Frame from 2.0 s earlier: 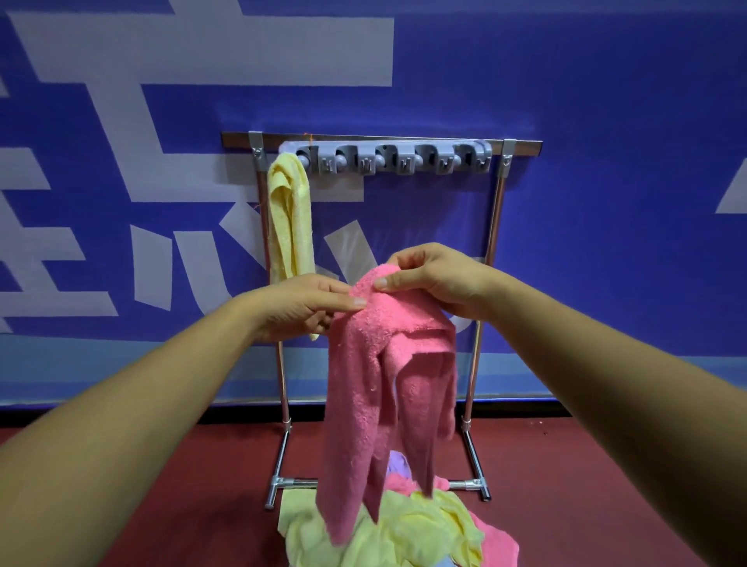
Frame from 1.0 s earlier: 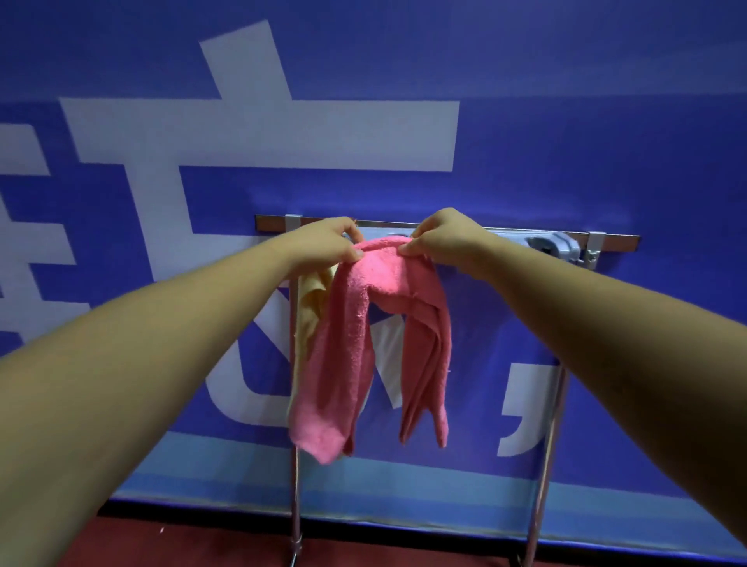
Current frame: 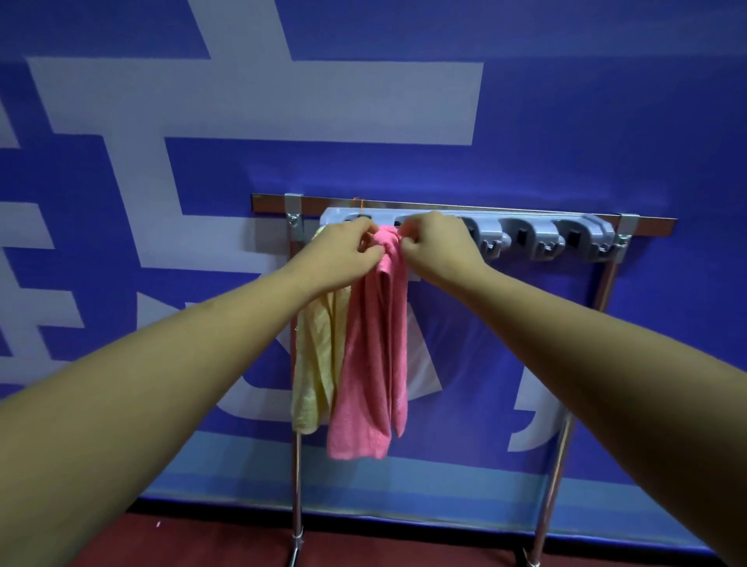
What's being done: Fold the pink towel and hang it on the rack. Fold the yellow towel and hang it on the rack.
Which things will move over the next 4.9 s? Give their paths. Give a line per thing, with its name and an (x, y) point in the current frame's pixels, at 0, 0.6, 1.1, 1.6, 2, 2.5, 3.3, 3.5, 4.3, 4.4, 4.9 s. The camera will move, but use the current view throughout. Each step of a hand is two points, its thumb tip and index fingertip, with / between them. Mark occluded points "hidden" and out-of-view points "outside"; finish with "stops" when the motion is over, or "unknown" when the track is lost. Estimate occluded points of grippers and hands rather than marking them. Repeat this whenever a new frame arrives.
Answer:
left hand: (381, 249)/(380, 240) (372, 354)/(361, 335) outside outside outside outside (488, 549)/(482, 554) outside (475, 487)/(480, 500) (447, 450)/(450, 467) (331, 429)/(324, 438)
right hand: (407, 238)/(402, 250) (415, 347)/(417, 341) outside outside outside outside outside outside outside outside (647, 554)/(630, 566)

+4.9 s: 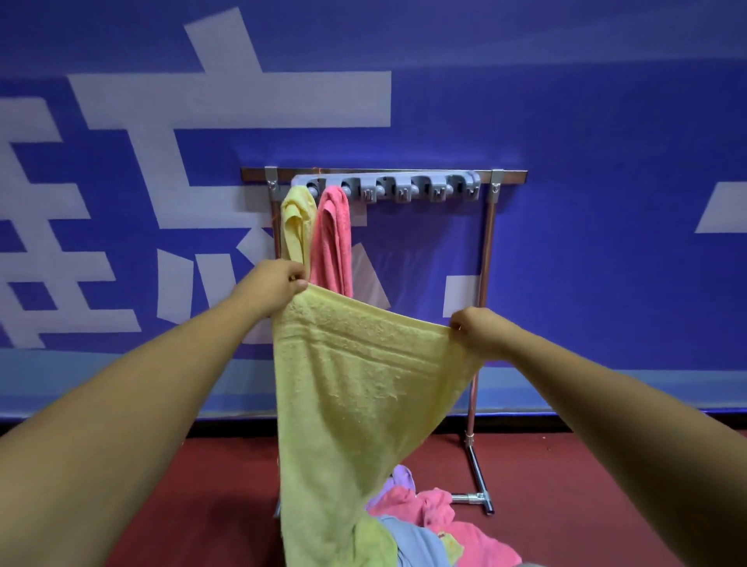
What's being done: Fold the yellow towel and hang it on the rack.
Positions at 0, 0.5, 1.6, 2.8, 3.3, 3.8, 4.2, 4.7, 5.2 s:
yellow towel with ribbed bands: (350, 403) (375, 339) (355, 367) (367, 346) (351, 358) (357, 380) (338, 376) (370, 392) (372, 390)
left hand: (304, 280)/(301, 287) (302, 227)/(307, 227) (365, 251)/(368, 258) (336, 252)/(331, 253) (339, 235)/(340, 247) (356, 270)/(379, 260) (386, 274)/(399, 277) (389, 260)/(389, 262) (390, 259)/(384, 262)
right hand: (460, 328)/(456, 338) (463, 249)/(459, 243) (390, 253)/(393, 248) (435, 234)/(437, 240) (436, 234)/(435, 234) (430, 242)/(429, 242) (416, 245)/(416, 244) (393, 258)/(395, 257) (385, 262)/(385, 262)

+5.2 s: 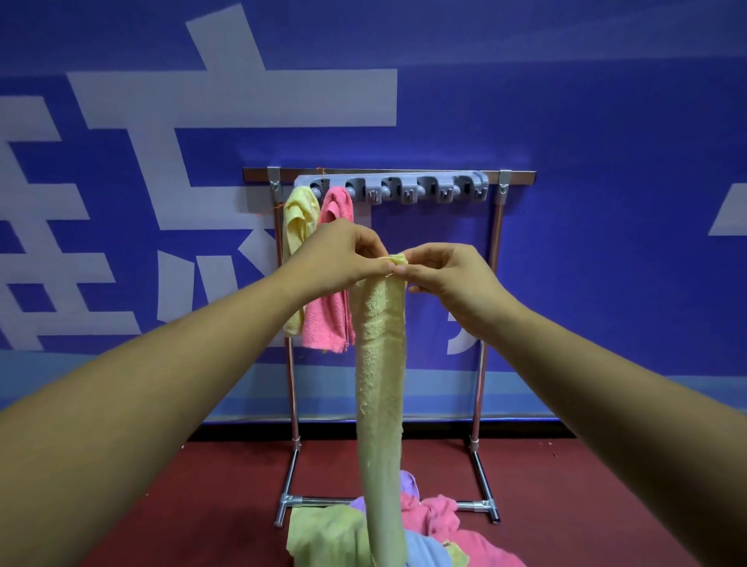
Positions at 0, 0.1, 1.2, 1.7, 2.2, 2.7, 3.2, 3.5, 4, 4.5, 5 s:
yellow towel with ribbed bands: (381, 403) (382, 393) (398, 392) (396, 377) (388, 389) (396, 375) (379, 386) (378, 388) (381, 375) (358, 389) (379, 374)
left hand: (399, 263)/(392, 267) (401, 274)/(395, 280) (401, 265)/(394, 253) (404, 246)/(386, 254) (382, 249)/(383, 247) (397, 338)/(401, 328) (362, 296)/(364, 285) (358, 295)/(377, 301) (370, 319)/(375, 312) (343, 301)/(349, 291) (360, 317)/(366, 312)
right hand: (394, 267)/(393, 266) (401, 266)/(399, 263) (421, 248)/(418, 246) (413, 255)/(405, 253) (405, 269)/(404, 268) (415, 256)/(412, 264) (385, 334)/(385, 339) (385, 306)/(380, 307) (393, 281)/(386, 292) (369, 319)/(361, 320) (391, 286)/(380, 300)

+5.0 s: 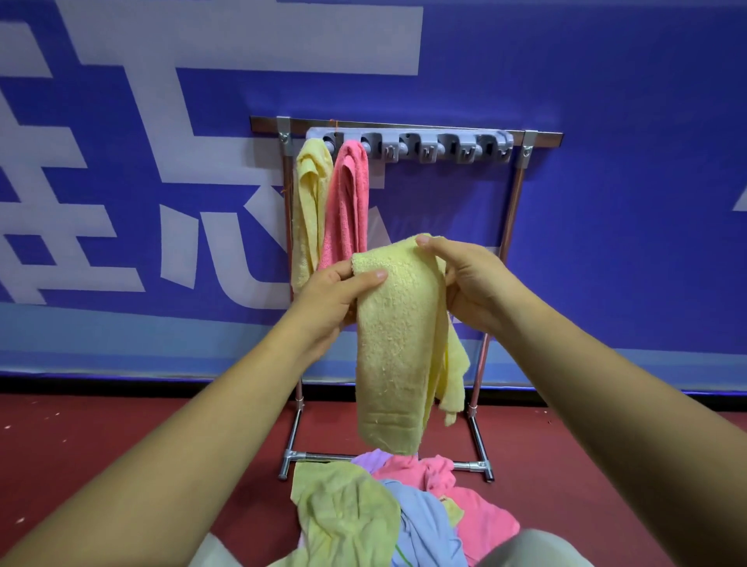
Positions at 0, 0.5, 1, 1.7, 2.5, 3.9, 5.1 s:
yellow towel with ribbed bands: (400, 333) (380, 358) (383, 346) (419, 251) (389, 208) (386, 212) (382, 256)
left hand: (383, 275)/(388, 270) (374, 274)/(379, 269) (401, 262)/(415, 253) (421, 191)/(424, 193) (381, 140)/(379, 133) (390, 185)/(386, 168) (349, 494)/(346, 488)
right hand: (416, 243)/(404, 257) (403, 286)/(397, 291) (412, 244)/(389, 260) (438, 183)/(443, 194) (403, 143)/(408, 141) (400, 177)/(390, 171) (389, 482)/(397, 475)

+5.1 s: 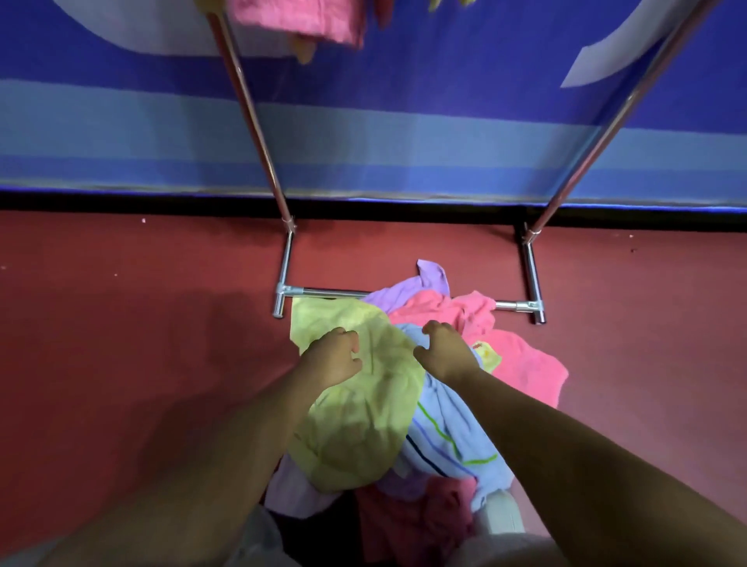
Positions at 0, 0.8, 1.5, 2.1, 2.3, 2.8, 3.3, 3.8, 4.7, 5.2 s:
pale yellow towel: (356, 397) (343, 370) (363, 390) (368, 481) (337, 453) (404, 476) (388, 549) (423, 546) (367, 410) hidden
left hand: (357, 362)/(354, 352) (357, 328)/(349, 331) (353, 324)/(331, 328) (376, 313)/(393, 292) (327, 283)/(351, 254) (374, 339)/(365, 310) (420, 335)/(393, 351) (430, 369)/(407, 320) (205, 169)/(219, 205) unknown
right hand: (415, 351)/(425, 336) (403, 343)/(405, 344) (434, 279)/(451, 295) (432, 295)/(427, 296) (390, 371)/(383, 343) (467, 299)/(476, 334) (442, 316)/(396, 315) (431, 316)/(432, 333) (555, 268)/(574, 299) unknown

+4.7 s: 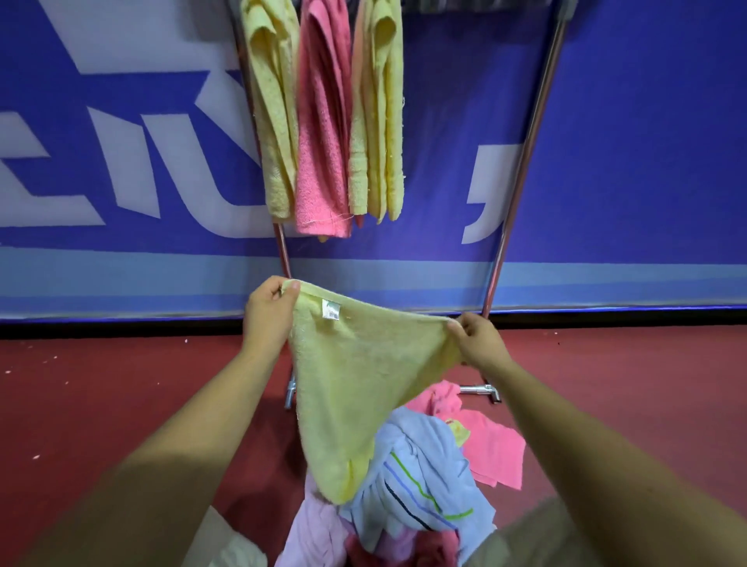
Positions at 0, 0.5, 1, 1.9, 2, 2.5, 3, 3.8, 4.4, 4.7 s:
pale yellow towel: (356, 368) (372, 269) (388, 257) (425, 268) (426, 269) (429, 230) (416, 249) (406, 222) (408, 266) (424, 272)
left hand: (296, 283)/(297, 296) (268, 120)/(271, 133) (332, 93)/(357, 81) (462, 67)/(457, 71) (461, 59)/(447, 67) (416, 149)/(356, 165) (373, 58)/(356, 60) (349, 38)/(372, 13) (422, 55)/(450, 47) (472, 64)/(462, 76)
right hand: (447, 325)/(457, 338) (524, 156)/(514, 152) (526, 113)/(527, 106) (463, 87)/(443, 99) (452, 80)/(441, 95) (514, 64)/(525, 91) (522, 39)/(526, 56) (509, 36)/(523, 33) (503, 51)/(505, 57) (474, 70)/(477, 74)

